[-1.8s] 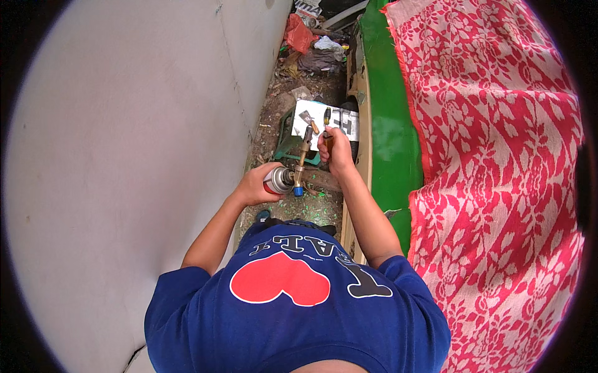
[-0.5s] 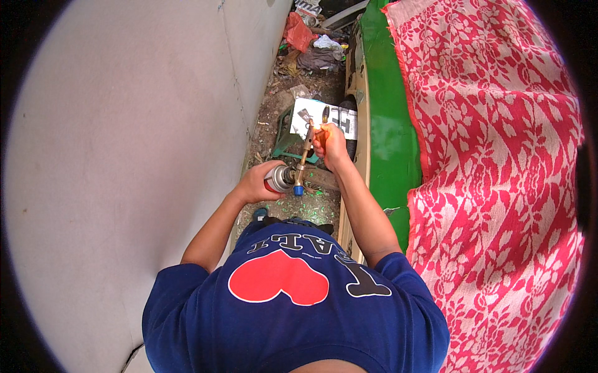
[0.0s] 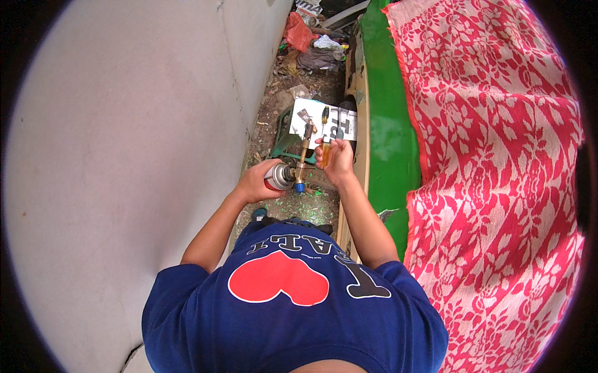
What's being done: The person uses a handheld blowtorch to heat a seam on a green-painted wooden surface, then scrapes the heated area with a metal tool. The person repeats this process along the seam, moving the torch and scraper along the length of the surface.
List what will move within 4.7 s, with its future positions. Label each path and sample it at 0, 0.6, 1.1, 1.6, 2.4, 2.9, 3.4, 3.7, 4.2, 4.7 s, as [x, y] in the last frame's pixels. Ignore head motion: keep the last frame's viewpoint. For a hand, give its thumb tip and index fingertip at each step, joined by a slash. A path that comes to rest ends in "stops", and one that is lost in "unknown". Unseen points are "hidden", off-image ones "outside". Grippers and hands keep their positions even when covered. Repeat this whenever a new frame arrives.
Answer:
blowtorch with gas canister: [283, 175] [284, 166] [283, 165] [286, 166] [286, 168] [287, 166] [291, 157] stops
yellow lighter: [326, 151] [315, 174] [315, 171] [316, 173] [316, 183] [332, 157] [327, 134] [320, 124] stops
left hand: [282, 194]/[280, 162] [285, 182]/[279, 152] [285, 179]/[276, 152] [286, 181]/[278, 153] [286, 182]/[280, 158] [289, 177]/[283, 157] [294, 165]/[286, 150] stops
right hand: [334, 139]/[317, 143] [304, 173]/[305, 181] [302, 171]/[305, 178] [303, 173]/[306, 179] [313, 171]/[308, 179] [337, 153]/[325, 154] [324, 138]/[328, 134] [316, 128]/[322, 124] [329, 126]/[322, 120] [335, 124]/[327, 117]

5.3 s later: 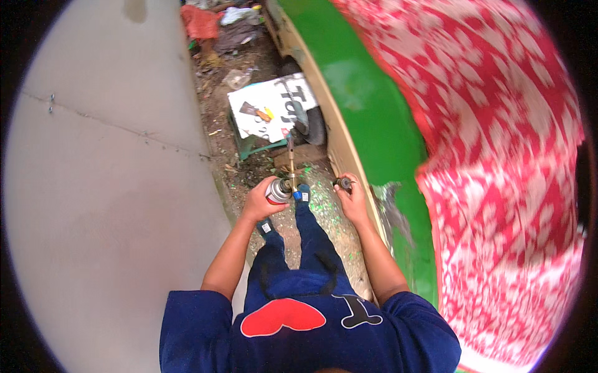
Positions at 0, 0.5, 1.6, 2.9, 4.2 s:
blowtorch with gas canister: [280, 189] [326, 242] [352, 277] [351, 262] [351, 259]
screwdriver with black and yellow handle: [344, 184] [400, 259] [402, 312] [390, 281] [391, 274]
left hand: [288, 205]/[276, 178] [323, 256]/[325, 230] [348, 287]/[356, 268] [351, 271]/[352, 253] [351, 269]/[352, 251]
right hand: [336, 185]/[341, 176] [389, 256]/[396, 249] [394, 310]/[399, 306] [386, 283]/[389, 279] [383, 276]/[390, 271]

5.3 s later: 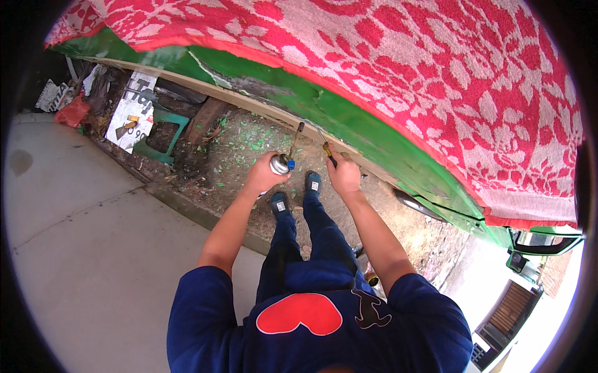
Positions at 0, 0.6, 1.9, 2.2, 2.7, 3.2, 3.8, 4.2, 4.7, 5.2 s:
blowtorch with gas canister: [280, 164] [280, 165] [278, 162] [276, 163] [276, 160] [276, 161] [275, 163] [280, 157] [291, 170] [300, 169]
screwdriver with black and yellow handle: [328, 151] [326, 151] [336, 159] [335, 163] [332, 166] [330, 163] [323, 158] [329, 151] [337, 148] [335, 143]
left hand: [288, 177]/[276, 154] [288, 177]/[278, 155] [285, 175]/[274, 151] [282, 176]/[273, 152] [281, 174]/[273, 149] [281, 173]/[273, 149] [280, 176]/[273, 152] [286, 171]/[276, 148] [301, 179]/[285, 160] [310, 178]/[293, 161]
right hand: [327, 161]/[329, 142] [325, 159]/[328, 142] [333, 168]/[342, 154] [331, 171]/[342, 162] [327, 174]/[339, 167] [326, 172]/[337, 165] [319, 166]/[329, 159] [326, 159]/[335, 150] [334, 156]/[343, 144] [332, 152]/[340, 138]

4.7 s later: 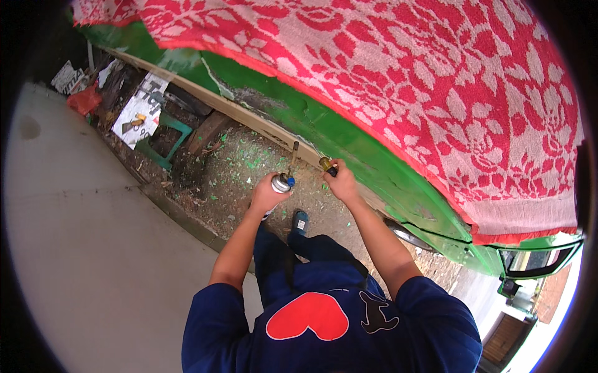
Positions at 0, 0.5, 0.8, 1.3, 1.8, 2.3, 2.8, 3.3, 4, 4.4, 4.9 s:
right hand: [323, 173]/[333, 163] [322, 168]/[330, 156] [321, 168]/[327, 153] [315, 170]/[317, 156] stops

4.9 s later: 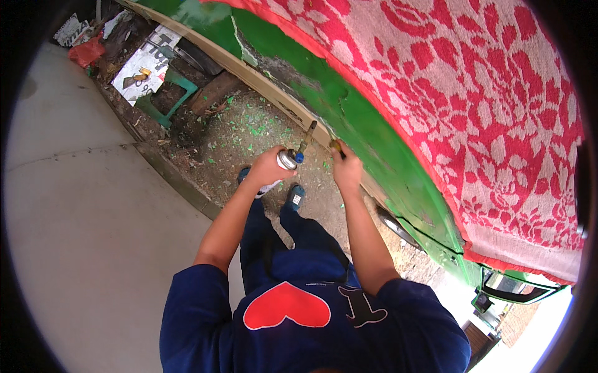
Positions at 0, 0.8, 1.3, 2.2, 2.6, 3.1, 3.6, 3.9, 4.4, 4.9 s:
screwdriver with black and yellow handle: [336, 146] [348, 160] [352, 165] stops
left hand: [294, 174]/[285, 152] [299, 174]/[291, 153] [301, 171]/[292, 150] [305, 172]/[294, 151] [306, 172]/[294, 152] [307, 172]/[295, 151] [306, 173]/[295, 153] [305, 172]/[294, 151] [308, 172]/[296, 153] [308, 176]/[296, 157]
right hand: [332, 148]/[337, 139] [343, 166]/[353, 160] [347, 172]/[355, 168] stops

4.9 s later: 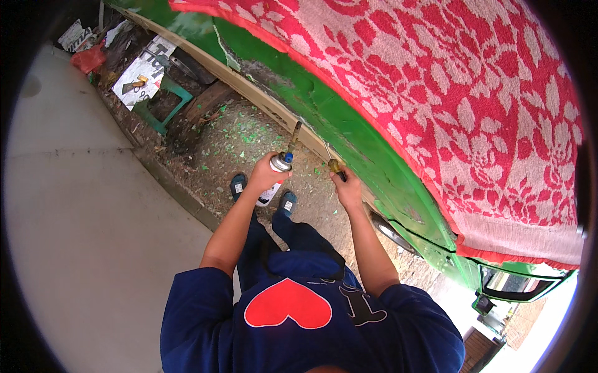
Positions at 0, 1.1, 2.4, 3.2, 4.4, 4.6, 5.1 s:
blowtorch with gas canister: [281, 162] [265, 169] [269, 171] [272, 167] stops
screwdriver with black and yellow handle: [335, 167] [318, 147] stops
left hand: [291, 174]/[280, 157] [274, 182]/[263, 161] [277, 184]/[267, 164] [279, 181]/[269, 160] stops
right hand: [330, 174]/[337, 168] [314, 152]/[321, 140] [314, 154]/[319, 144] [311, 152]/[317, 143] stops

